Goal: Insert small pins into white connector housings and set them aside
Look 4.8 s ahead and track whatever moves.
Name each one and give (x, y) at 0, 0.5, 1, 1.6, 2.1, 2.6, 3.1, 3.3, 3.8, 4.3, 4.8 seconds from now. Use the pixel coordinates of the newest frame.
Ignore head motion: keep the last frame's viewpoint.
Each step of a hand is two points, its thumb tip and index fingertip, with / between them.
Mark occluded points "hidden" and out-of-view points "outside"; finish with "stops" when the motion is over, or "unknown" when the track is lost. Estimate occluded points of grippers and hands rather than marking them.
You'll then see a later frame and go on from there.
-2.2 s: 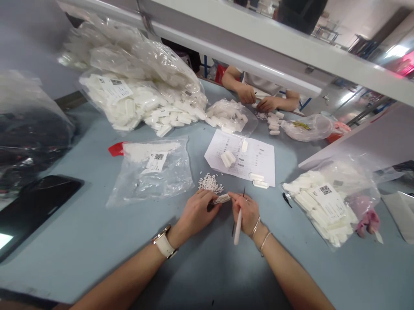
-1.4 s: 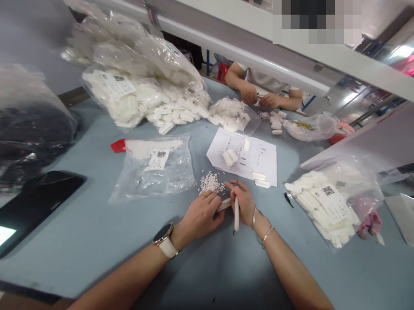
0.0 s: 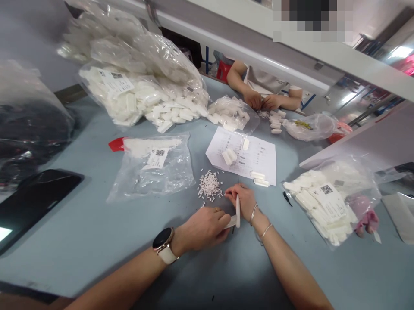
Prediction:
white connector housing: (230, 221) (228, 209) (224, 200) stops
white-handled pick tool: (238, 208) (248, 203) (247, 211) (238, 220) (242, 219) (247, 208) (253, 207) (250, 208) (243, 213) (235, 227) (243, 197)
left hand: (226, 226)/(223, 229) (224, 213)/(220, 216) (221, 203)/(222, 201) (222, 204)/(221, 203) (222, 202)/(220, 201) (221, 202)/(220, 201) (222, 202)/(221, 201) (222, 203)/(221, 202) (222, 202)/(221, 202) (221, 203)/(218, 204) (222, 204)/(218, 206)
right hand: (227, 194)/(233, 200) (234, 192)/(245, 194) (234, 200)/(244, 201) (232, 203)/(235, 210) (233, 200)/(232, 208) (237, 192)/(245, 200) (237, 193)/(250, 197) (234, 196)/(246, 199) (231, 198)/(241, 205) (229, 204)/(224, 206) (230, 185)/(241, 191)

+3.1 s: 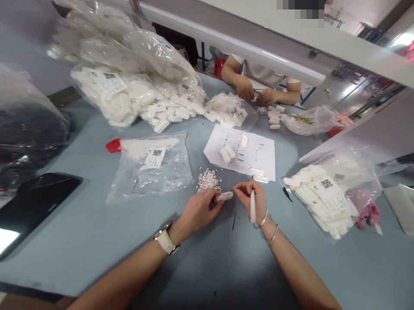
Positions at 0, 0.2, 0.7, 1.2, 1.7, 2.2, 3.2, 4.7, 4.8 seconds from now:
white-handled pick tool: (252, 203) (249, 205) (242, 209) (235, 223) (242, 193) (226, 179) (235, 183) (241, 212) (240, 213)
right hand: (236, 190)/(249, 194) (233, 193)/(246, 196) (231, 195)/(241, 202) (229, 201)/(224, 203) (229, 182)/(240, 188) (223, 169)/(224, 173) (226, 181)/(233, 179) (234, 199)/(238, 203) (234, 199)/(236, 205)

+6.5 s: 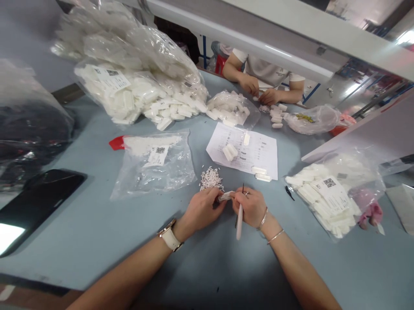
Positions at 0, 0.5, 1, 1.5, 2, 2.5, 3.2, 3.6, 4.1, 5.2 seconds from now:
white connector housing: (225, 196) (228, 200) (230, 199) (228, 198) (226, 197) (226, 198) (226, 198) (231, 203) (240, 217) (239, 219)
white-handled pick tool: (240, 218) (236, 194) (245, 190) (239, 194) (253, 204) (247, 212) (247, 216) (242, 204) (231, 195) (234, 201)
left hand: (223, 200)/(220, 201) (225, 204)/(222, 208) (225, 203)/(221, 206) (224, 203)/(221, 205) (224, 200)/(221, 203) (223, 201)/(221, 203) (223, 200)/(220, 204) (225, 206)/(223, 209) (231, 221)/(228, 224) (233, 222)/(232, 223)
right hand: (235, 198)/(236, 206) (226, 189)/(236, 190) (234, 186)/(241, 185) (230, 188)/(238, 188) (235, 193)/(248, 194) (235, 196)/(242, 204) (238, 198)/(238, 204) (230, 190)/(239, 197) (223, 188)/(232, 188) (225, 189)/(226, 194)

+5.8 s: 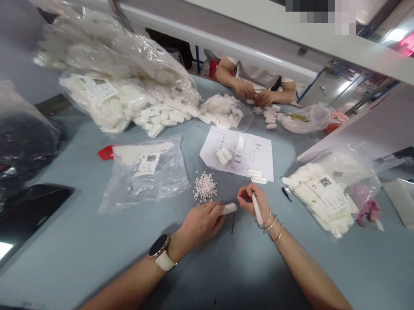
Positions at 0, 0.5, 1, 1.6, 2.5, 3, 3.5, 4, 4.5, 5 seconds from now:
white-handled pick tool: (256, 207) (253, 210) (252, 214) (247, 222) (245, 230) (242, 227) (264, 222) (264, 219) (262, 217) (257, 212)
left hand: (224, 215)/(223, 215) (220, 210)/(221, 207) (220, 209)/(222, 205) (221, 210)/(224, 206) (220, 207)/(222, 204) (219, 207)/(222, 204) stops
right hand: (239, 200)/(250, 197) (237, 201)/(248, 201) (235, 202)/(246, 204) (234, 205)/(242, 213) (237, 207)/(229, 204) (236, 208)/(235, 214) (252, 205)/(242, 212) (250, 207)/(247, 215) (245, 207)/(244, 215) (240, 197)/(243, 213)

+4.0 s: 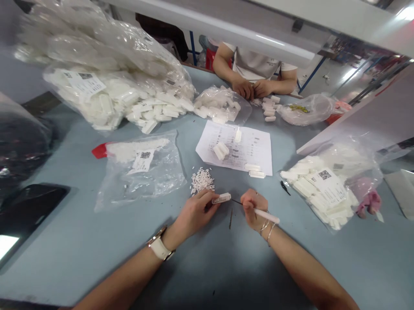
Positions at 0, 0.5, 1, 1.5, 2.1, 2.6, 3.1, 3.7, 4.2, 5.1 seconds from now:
white-handled pick tool: (261, 214) (259, 212) (254, 207) (244, 211) (256, 210) (254, 207) (249, 208) (253, 207) stops
right hand: (246, 203)/(244, 210) (242, 202)/(241, 209) (237, 192)/(241, 207) (229, 194)/(234, 208) (239, 193)/(238, 206) (238, 191)/(237, 205) (234, 192)/(236, 205) (239, 191)/(237, 204) stops

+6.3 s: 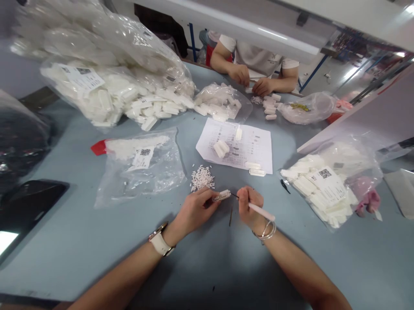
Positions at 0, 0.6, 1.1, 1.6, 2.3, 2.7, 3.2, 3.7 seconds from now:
white-handled pick tool: (257, 208) (249, 205) (257, 207) (253, 206) (251, 212) (252, 208) (248, 204) hidden
right hand: (242, 190)/(238, 202) (234, 188)/(236, 203) (241, 190)/(238, 202) (237, 190)/(236, 202) (236, 193)/(236, 205) (236, 191)/(236, 204) (232, 188)/(235, 203) unknown

